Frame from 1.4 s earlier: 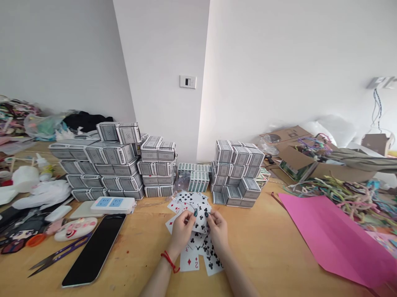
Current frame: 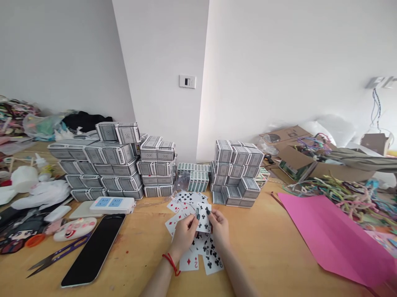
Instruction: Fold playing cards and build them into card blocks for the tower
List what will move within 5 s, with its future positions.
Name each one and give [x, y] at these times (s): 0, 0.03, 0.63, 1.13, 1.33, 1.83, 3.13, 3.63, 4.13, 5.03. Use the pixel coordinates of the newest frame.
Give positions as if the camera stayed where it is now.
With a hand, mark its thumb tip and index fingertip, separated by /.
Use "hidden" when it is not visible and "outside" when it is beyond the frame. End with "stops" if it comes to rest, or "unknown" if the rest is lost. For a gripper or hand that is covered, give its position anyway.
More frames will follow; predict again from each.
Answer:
five of clubs playing card: [203, 219] [203, 219] [199, 225] stops
left hand: [198, 219]/[193, 229] [198, 219]/[192, 228] [195, 215]/[190, 225] [192, 213]/[189, 227] [192, 213]/[190, 226] [193, 214]/[191, 228] [193, 216]/[195, 214] [194, 218]/[195, 217] stops
right hand: [208, 212]/[207, 213] [208, 212]/[207, 214] [202, 218]/[203, 219] [200, 218]/[202, 222] [200, 217]/[201, 220] [203, 214]/[202, 222] [205, 216]/[204, 216] [205, 217]/[204, 216] [205, 219]/[205, 219] [205, 220]/[204, 220]

